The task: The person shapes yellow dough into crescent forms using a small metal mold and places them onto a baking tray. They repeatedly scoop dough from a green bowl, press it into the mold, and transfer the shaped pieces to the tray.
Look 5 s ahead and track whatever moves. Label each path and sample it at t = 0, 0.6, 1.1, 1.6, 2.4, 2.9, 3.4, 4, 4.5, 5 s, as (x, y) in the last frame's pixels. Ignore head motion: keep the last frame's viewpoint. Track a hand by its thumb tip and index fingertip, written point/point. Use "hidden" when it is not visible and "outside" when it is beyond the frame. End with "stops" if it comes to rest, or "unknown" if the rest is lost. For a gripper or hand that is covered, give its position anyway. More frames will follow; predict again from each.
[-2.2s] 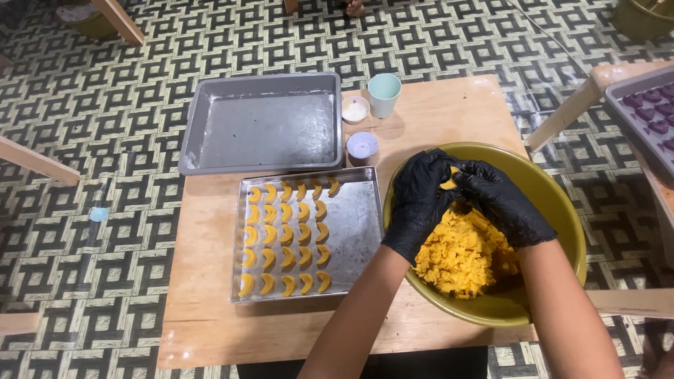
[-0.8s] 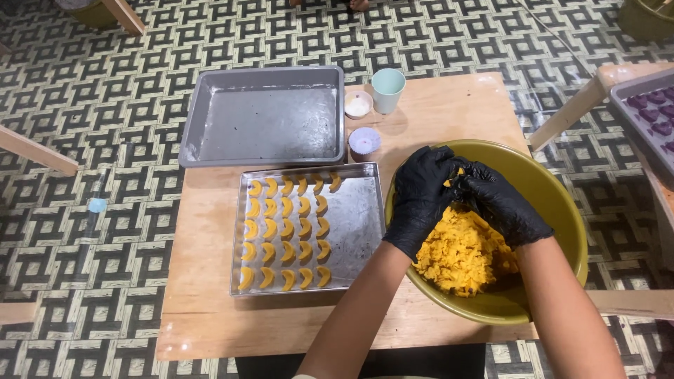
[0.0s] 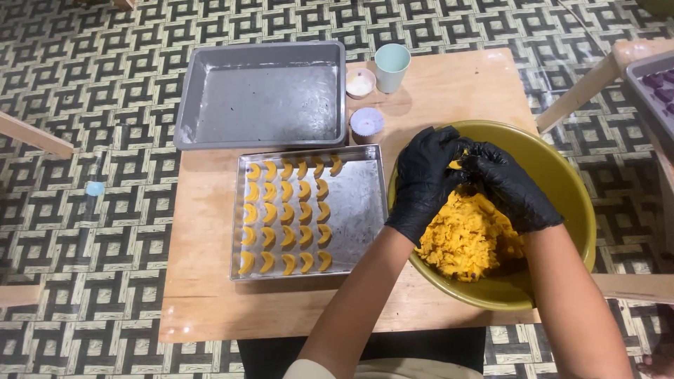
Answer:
small metal crescent mold: hidden hidden hidden hidden (444, 145) (447, 148) (453, 150) (458, 153) stops
yellow dough crescent: (457, 162) (468, 157) (470, 160) (471, 155) (474, 148) (474, 147) (477, 145) (483, 142) (484, 138) (480, 148)
left hand: (475, 166)/(466, 130) (475, 173)/(471, 138) (477, 168)/(474, 137) (486, 164)/(469, 134) (461, 151)/(449, 121) (462, 154)/(453, 124) (470, 155)/(462, 131) (470, 160)/(468, 135) (477, 162)/(476, 137) (473, 162)/(470, 137)
right hand: (463, 159)/(457, 147) (456, 163)/(454, 152) (459, 162)/(456, 151) (465, 153)/(460, 142) (465, 148)/(463, 135) (472, 146)/(474, 131) (475, 143)/(478, 126) (481, 145)/(479, 122) (484, 143)/(482, 120) (475, 152)/(480, 142)

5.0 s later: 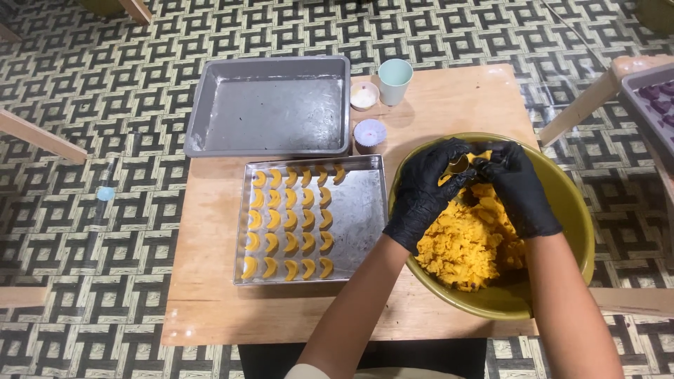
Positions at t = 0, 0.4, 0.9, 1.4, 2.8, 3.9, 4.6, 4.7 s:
small metal crescent mold: (457, 163) (456, 162) (456, 163) (452, 163) (190, 230) (192, 232) (302, 209) (321, 205)
yellow dough crescent: (478, 157) (477, 156) (475, 161) (476, 162) (340, 195) stops
left hand: (470, 171)/(467, 146) (472, 171)/(467, 145) (470, 169)/(466, 148) (465, 171)/(460, 145) (200, 220)/(184, 216) (203, 219)/(188, 215) (422, 210)/(409, 178) (467, 204)/(468, 176)
right hand: (473, 161)/(478, 152) (466, 163)/(469, 152) (468, 170)/(467, 163) (477, 171)/(476, 160) (342, 194)/(348, 184) (314, 221)/(325, 181) (432, 202)/(432, 177) (454, 179)/(459, 175)

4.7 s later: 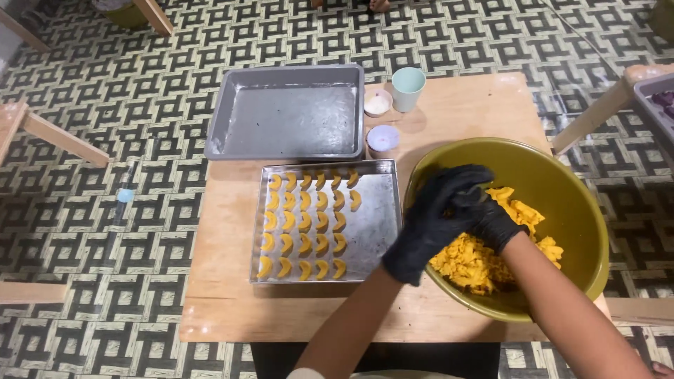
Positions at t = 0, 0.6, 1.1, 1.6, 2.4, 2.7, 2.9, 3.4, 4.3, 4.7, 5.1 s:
small metal crescent mold: (339, 206) (472, 178) (461, 172) stops
handful of yellow dough: hidden hidden (498, 167) (491, 176) (489, 182) (487, 183) (498, 186) (481, 165) (485, 162) (519, 169) (491, 159)
left hand: (485, 204)/(485, 177) (490, 185)/(480, 162) (473, 177)/(468, 158) stops
right hand: (467, 185)/(473, 181) (459, 191)/(460, 169) (507, 162)/(494, 151) (495, 152)/(480, 157) (492, 162)/(480, 152) (481, 167)/(470, 159) (495, 156)/(484, 158) (494, 158)/(480, 155) (488, 158)/(481, 154) (550, 142)/(509, 147) (493, 164)/(487, 156)

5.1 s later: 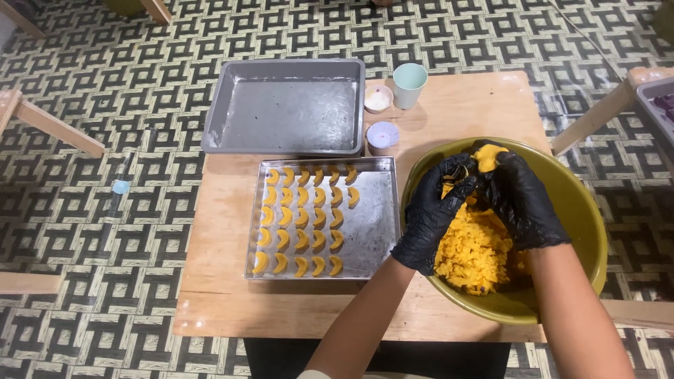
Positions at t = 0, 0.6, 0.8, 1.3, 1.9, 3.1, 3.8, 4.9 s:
handful of yellow dough: (489, 158) (516, 174) (490, 163) (510, 174) (511, 152) (508, 178) (529, 169) (505, 176)
right hand: (490, 163)/(484, 155) (528, 144)/(513, 159) (510, 147)/(478, 148) (507, 151)/(507, 159) (529, 142)/(491, 140) (502, 153)/(510, 162) (544, 140)/(526, 152) (505, 154)/(493, 147)

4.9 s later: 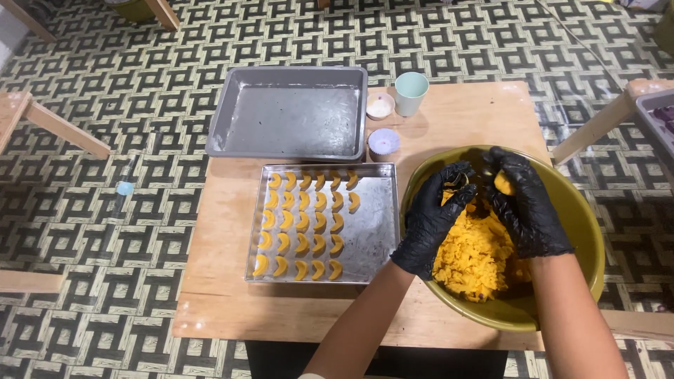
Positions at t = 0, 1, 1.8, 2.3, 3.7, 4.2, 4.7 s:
handful of yellow dough: (503, 183) (498, 166) (500, 172) (499, 169) (497, 172) (496, 174) (482, 178)
right hand: (503, 162)/(492, 154) (493, 169)/(488, 165) (509, 159)/(497, 160) (483, 178)/(487, 164) (508, 162)/(493, 160) (505, 161)/(492, 160) (490, 164)/(484, 166)

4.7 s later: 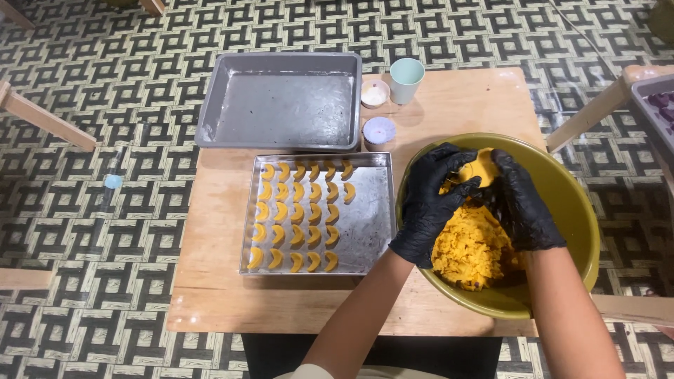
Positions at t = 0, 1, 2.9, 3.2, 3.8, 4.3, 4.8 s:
small metal crescent mold: (459, 172) (476, 172) (470, 168) stops
left hand: (480, 179)/(475, 153) (480, 187)/(472, 157) (468, 168)/(463, 147) (467, 169)/(462, 151) (457, 172)/(464, 160) (460, 172)/(465, 157) (484, 179)/(454, 137)
right hand: (487, 153)/(481, 155) (501, 136)/(479, 144) (497, 144)/(477, 149) (494, 181)/(485, 157) (487, 140)/(474, 142) (492, 170)/(476, 153) (480, 156)/(474, 146)

